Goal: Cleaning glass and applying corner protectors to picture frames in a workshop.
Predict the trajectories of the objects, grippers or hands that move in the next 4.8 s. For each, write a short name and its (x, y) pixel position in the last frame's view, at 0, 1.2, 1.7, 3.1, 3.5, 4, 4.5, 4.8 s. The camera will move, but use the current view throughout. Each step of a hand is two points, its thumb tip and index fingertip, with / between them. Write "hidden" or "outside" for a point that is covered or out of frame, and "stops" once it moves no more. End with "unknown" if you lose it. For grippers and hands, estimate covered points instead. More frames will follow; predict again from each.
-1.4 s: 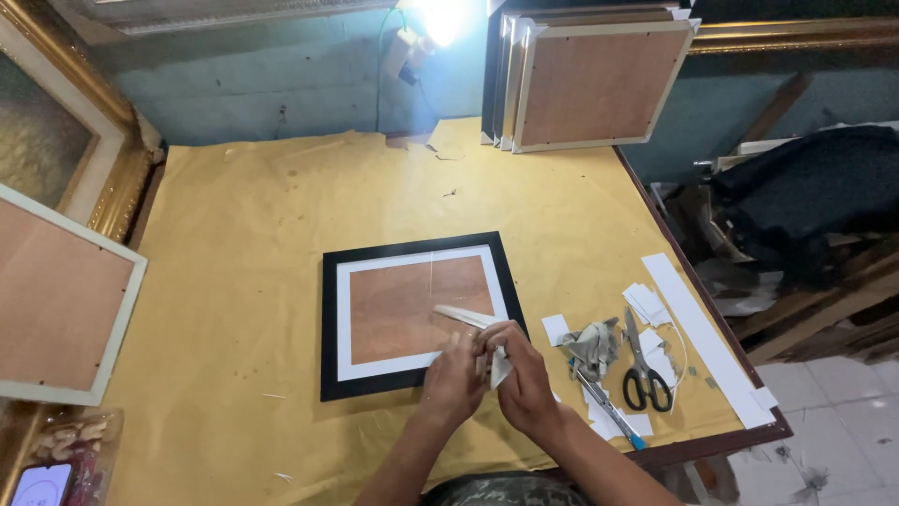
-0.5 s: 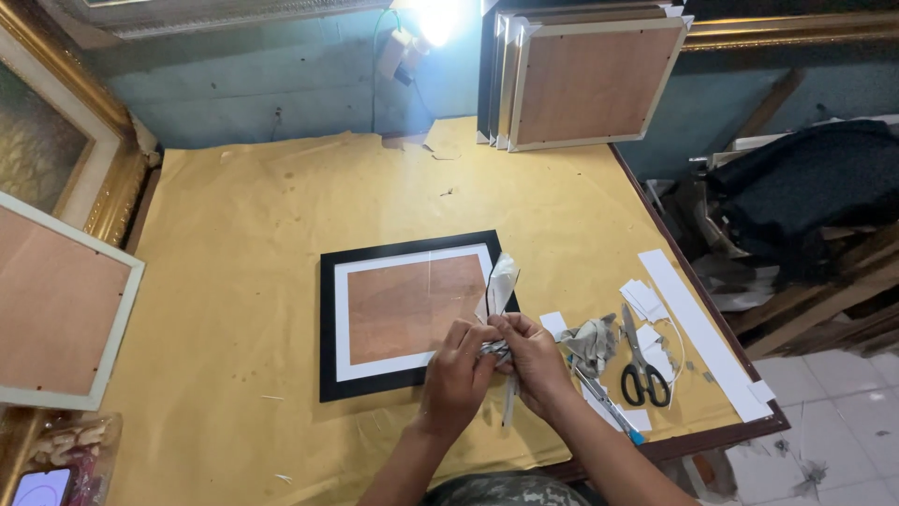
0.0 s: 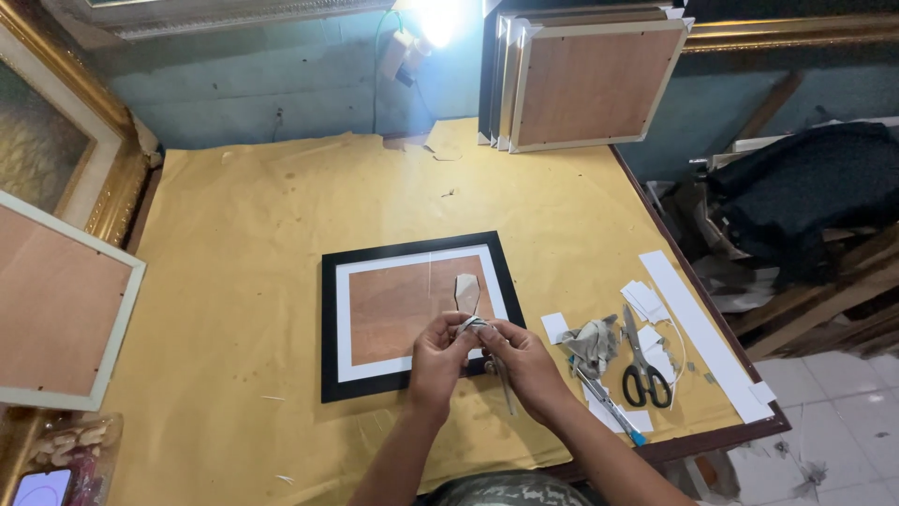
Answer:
crumpled grey-white tape strip with black edge: (473, 325) (480, 351) (480, 351) (498, 344) (492, 345) (458, 349) (474, 341) (490, 335)
left hand: (478, 328)/(472, 322) (481, 351)/(492, 327) (486, 347)/(489, 334) (456, 328)/(453, 332) (487, 343)/(493, 343) (445, 345)/(445, 351) (475, 366)/(478, 367) (480, 359)/(486, 343)
right hand: (479, 328)/(464, 336) (491, 331)/(486, 331) (495, 327)/(485, 328) (547, 316)/(527, 335) (518, 321)/(495, 342) (465, 356)/(462, 361) (471, 349)/(474, 347) (493, 333)/(488, 351)

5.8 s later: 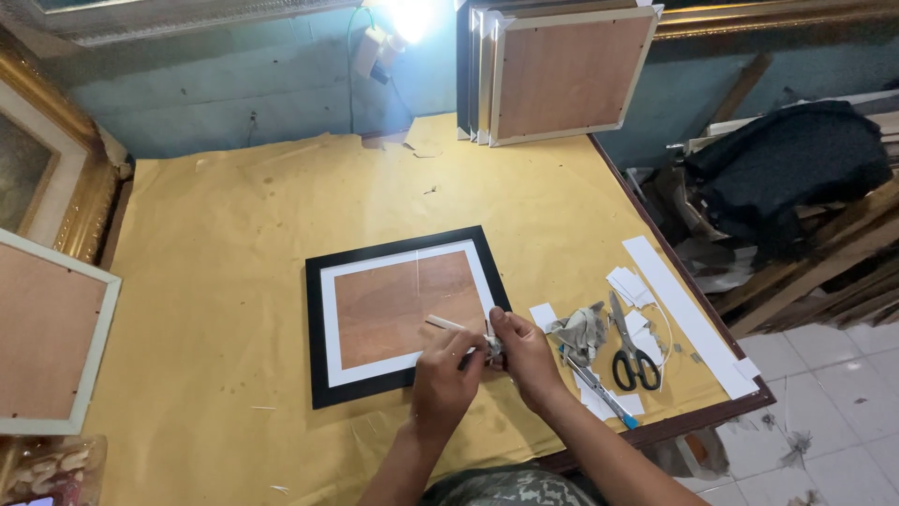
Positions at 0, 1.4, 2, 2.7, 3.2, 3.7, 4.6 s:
crumpled grey-white tape strip with black edge: (486, 342) (476, 337) (469, 341) (481, 303) (485, 320) (455, 326) (476, 338)
left hand: (480, 344)/(483, 351) (471, 338)/(477, 326) (460, 348)/(460, 343) (456, 333)/(452, 326) (448, 337)/(444, 324) (440, 320)/(457, 325) (476, 347)/(474, 357)
right hand: (491, 310)/(504, 343) (480, 329)/(479, 324) (474, 341)/(473, 330) (514, 286)/(525, 278) (516, 304)/(503, 302) (481, 323)/(470, 324) (479, 329)/(482, 338)

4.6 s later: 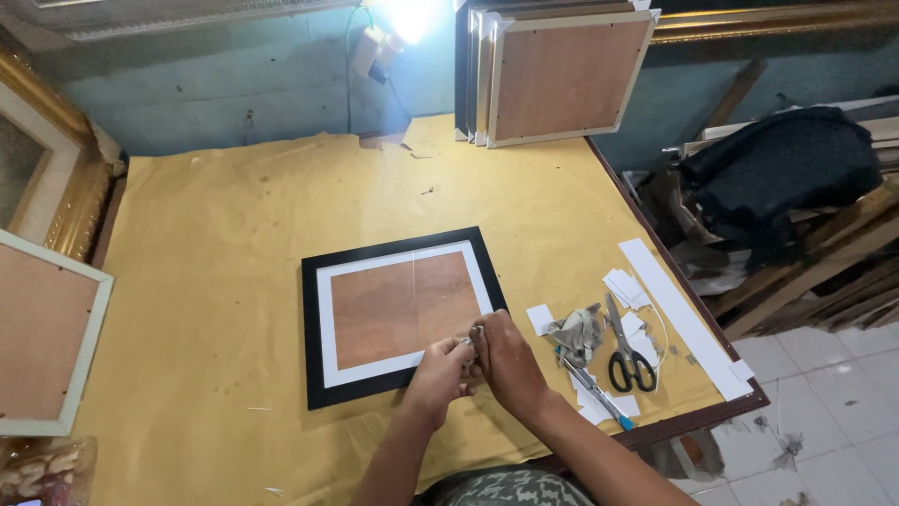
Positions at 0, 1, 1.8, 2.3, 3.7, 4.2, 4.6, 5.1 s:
left hand: (472, 348)/(470, 358) (466, 332)/(469, 324) (470, 350)/(467, 335) (455, 335)/(447, 317) (464, 335)/(458, 335) (470, 333)/(469, 327) (458, 339)/(453, 341) (430, 338)/(422, 345)
right hand: (475, 329)/(478, 338) (479, 313)/(475, 330) (481, 345)/(499, 327) (473, 334)/(486, 312) (487, 320)/(483, 320) (481, 322)/(488, 312) (471, 328)/(485, 322) (468, 316)/(473, 319)

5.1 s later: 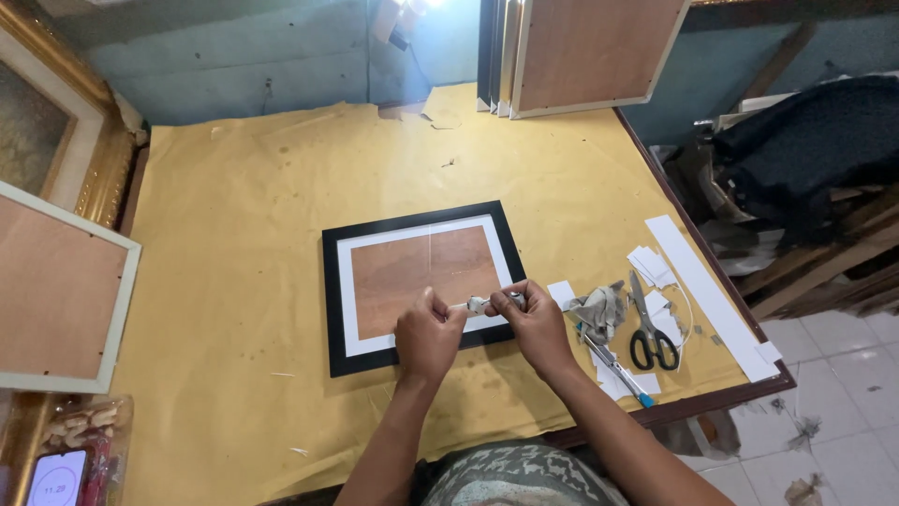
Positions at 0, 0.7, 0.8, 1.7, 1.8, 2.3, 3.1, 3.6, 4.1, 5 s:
crumpled grey-white tape strip with black edge: (480, 304) (490, 300) (493, 300) (506, 306) (508, 306) (499, 299) (509, 305) (504, 304) (494, 306) (493, 302)
left hand: (452, 313)/(443, 319) (486, 303)/(490, 303) (488, 303)/(491, 305) (502, 306)/(494, 303) (505, 308)/(499, 305) (493, 303)/(486, 296) (506, 313)/(498, 310) (500, 311)/(495, 302) (500, 312)/(491, 299) (485, 310)/(477, 294)
right hand: (491, 292)/(496, 294) (510, 298)/(506, 288) (506, 299)/(501, 286) (512, 296)/(516, 292) (511, 298)/(514, 296) (498, 308)/(495, 305) (513, 294)/(508, 302) (502, 294)/(515, 289) (494, 318)/(491, 303) (497, 311)/(489, 308)

